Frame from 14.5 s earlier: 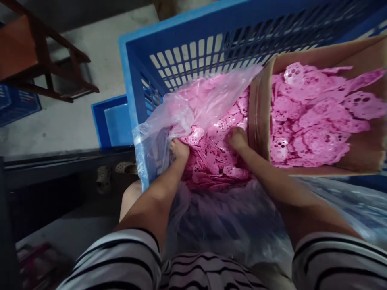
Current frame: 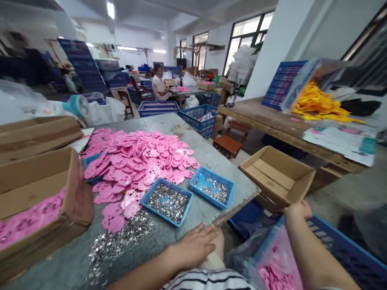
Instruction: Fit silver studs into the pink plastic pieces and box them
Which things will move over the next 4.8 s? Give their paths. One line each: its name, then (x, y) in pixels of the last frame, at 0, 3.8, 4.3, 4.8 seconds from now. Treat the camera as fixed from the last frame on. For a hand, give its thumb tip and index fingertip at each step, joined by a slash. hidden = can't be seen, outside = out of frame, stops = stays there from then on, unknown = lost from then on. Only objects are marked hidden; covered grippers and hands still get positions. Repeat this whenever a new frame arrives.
left hand: (211, 259)/(214, 250) (203, 251)/(210, 245) (203, 247)/(210, 246) (203, 245)/(211, 248)

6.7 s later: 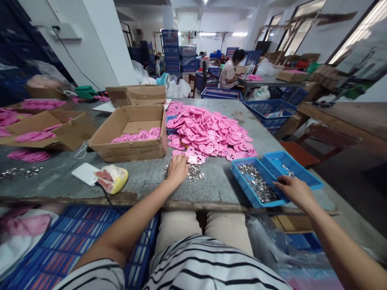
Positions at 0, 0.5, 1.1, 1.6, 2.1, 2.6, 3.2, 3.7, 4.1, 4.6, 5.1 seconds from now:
blue tray full of silver studs: (241, 174) (265, 182) (258, 177) stops
pink perforated plastic piece: (177, 154) (177, 154) (169, 163) (162, 165) (165, 165) (167, 164) (170, 166) (172, 165) (171, 165) (169, 166) (185, 178)
pink perforated plastic piece: hidden hidden hidden hidden hidden hidden hidden hidden hidden (216, 150) (194, 175)
left hand: (186, 166)/(189, 160) (197, 161)/(197, 158) (172, 158)/(169, 158) (160, 167)/(159, 171) unknown

